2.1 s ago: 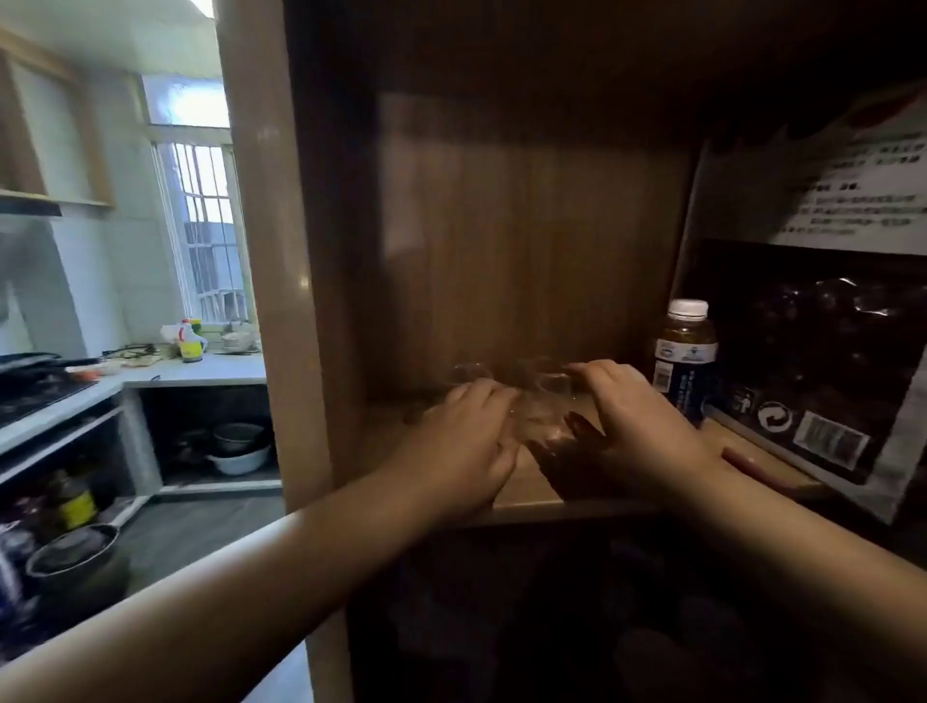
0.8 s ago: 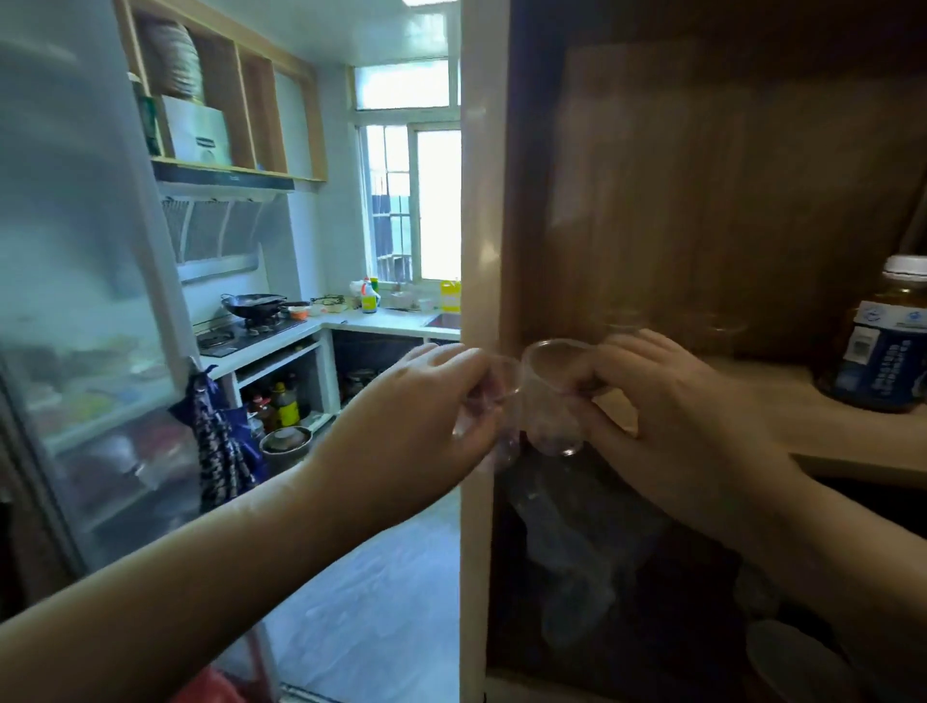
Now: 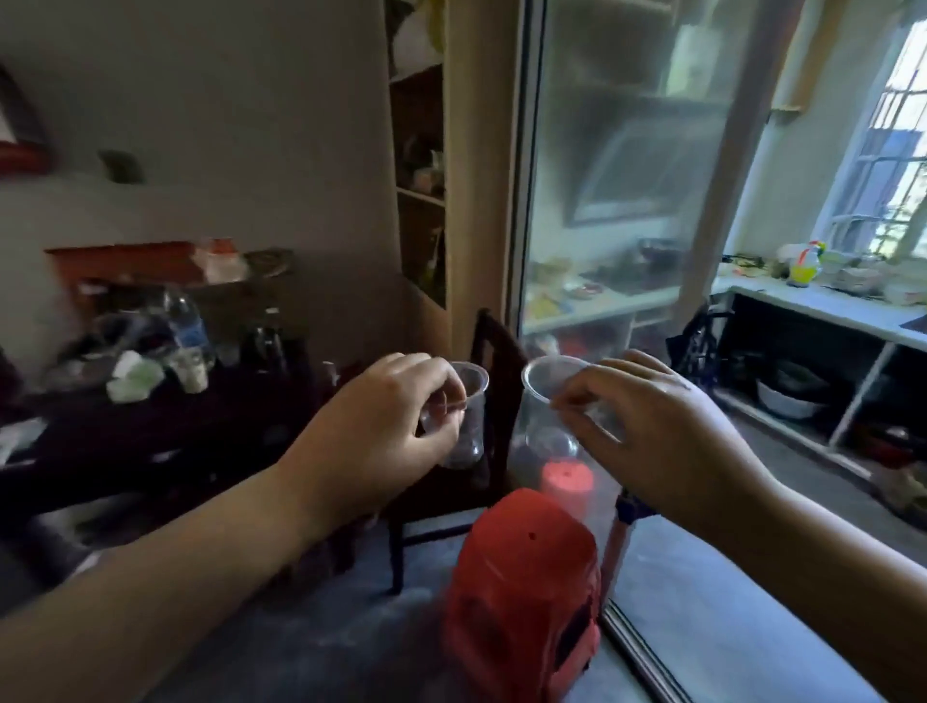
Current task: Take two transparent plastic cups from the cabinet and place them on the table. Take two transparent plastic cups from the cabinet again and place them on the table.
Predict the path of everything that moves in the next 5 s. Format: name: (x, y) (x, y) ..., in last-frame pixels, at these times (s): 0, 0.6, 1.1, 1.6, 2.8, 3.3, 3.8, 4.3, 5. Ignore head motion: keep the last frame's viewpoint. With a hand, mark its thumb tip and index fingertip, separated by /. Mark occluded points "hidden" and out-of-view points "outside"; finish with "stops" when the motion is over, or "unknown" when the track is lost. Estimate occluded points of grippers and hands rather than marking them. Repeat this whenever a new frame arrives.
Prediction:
transparent plastic cup: (459, 415) (164, 390) (175, 333) (187, 319) (238, 354) (240, 356) (238, 359) (234, 347) hidden
transparent plastic cup: (555, 406) (227, 368) (207, 323) (209, 314) (257, 346) (260, 350) (261, 350) (257, 342) hidden
left hand: (458, 415)/(459, 412) (155, 388)/(159, 384) (175, 327)/(177, 325) (188, 319)/(190, 316) (242, 356)/(247, 352) (247, 360)/(249, 353) (243, 363)/(244, 356) (241, 351)/(243, 342) (220, 259)/(239, 252)
right hand: (557, 413)/(558, 410) (239, 381)/(227, 374) (219, 332)/(206, 326) (215, 323)/(207, 317) (260, 352)/(257, 352) (265, 356)/(259, 356) (265, 356)/(259, 355) (263, 345)/(260, 343) (232, 260)/(259, 253)

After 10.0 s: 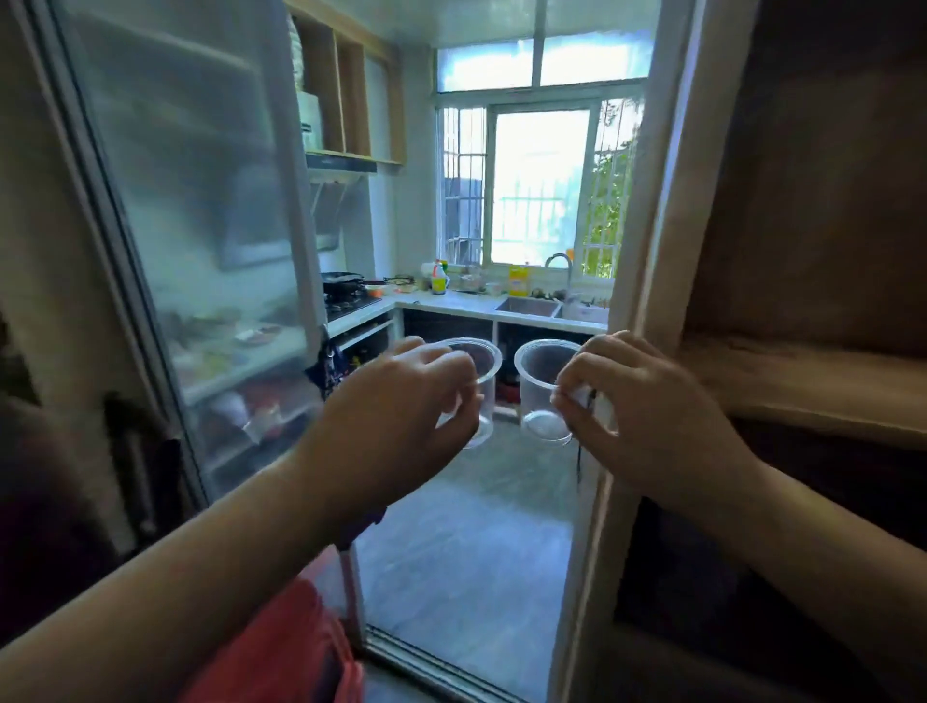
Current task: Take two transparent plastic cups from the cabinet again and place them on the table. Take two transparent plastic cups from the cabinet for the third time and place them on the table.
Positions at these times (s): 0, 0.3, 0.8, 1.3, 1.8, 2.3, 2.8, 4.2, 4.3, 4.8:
transparent plastic cup: (468, 390) (115, 489) outside outside outside outside outside outside outside hidden
transparent plastic cup: (547, 388) (228, 469) outside outside outside outside outside outside outside outside
left hand: (480, 395)/(463, 404) (81, 515)/(69, 528) outside outside outside outside outside outside outside outside
right hand: (556, 393)/(564, 398) (238, 467)/(250, 470) outside outside outside outside outside outside outside outside

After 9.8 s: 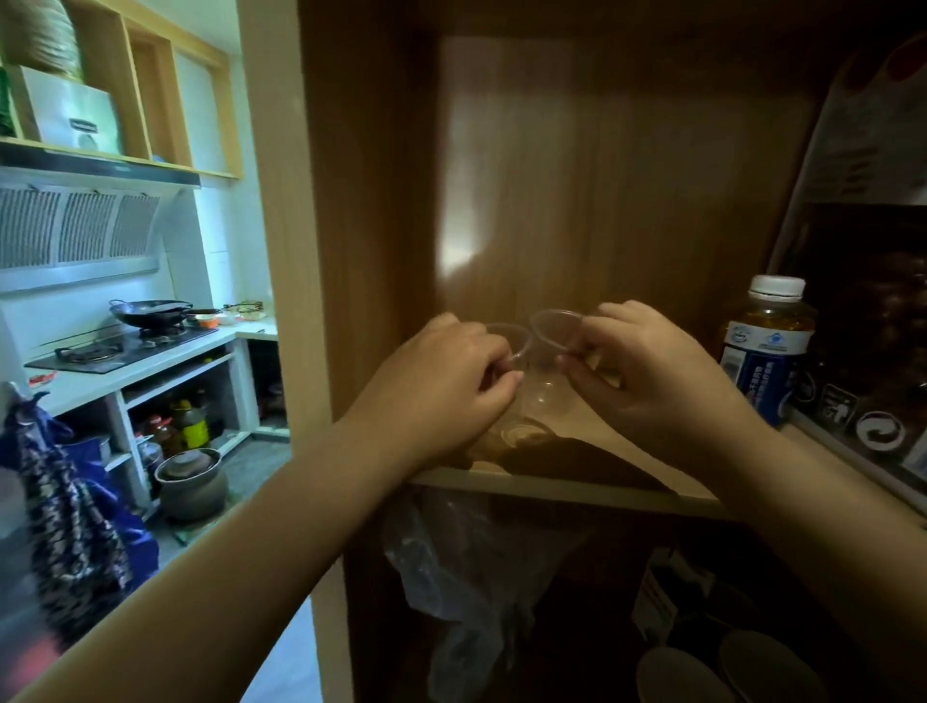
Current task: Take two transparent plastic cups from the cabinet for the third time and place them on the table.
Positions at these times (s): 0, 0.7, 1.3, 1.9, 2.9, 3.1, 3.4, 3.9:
transparent plastic cup: (501, 368) outside hidden hidden hidden hidden hidden hidden
transparent plastic cup: (555, 359) (17, 479) hidden hidden hidden hidden hidden hidden
left hand: (529, 370)/(517, 382) outside unknown
right hand: (563, 364)/(558, 364) outside unknown

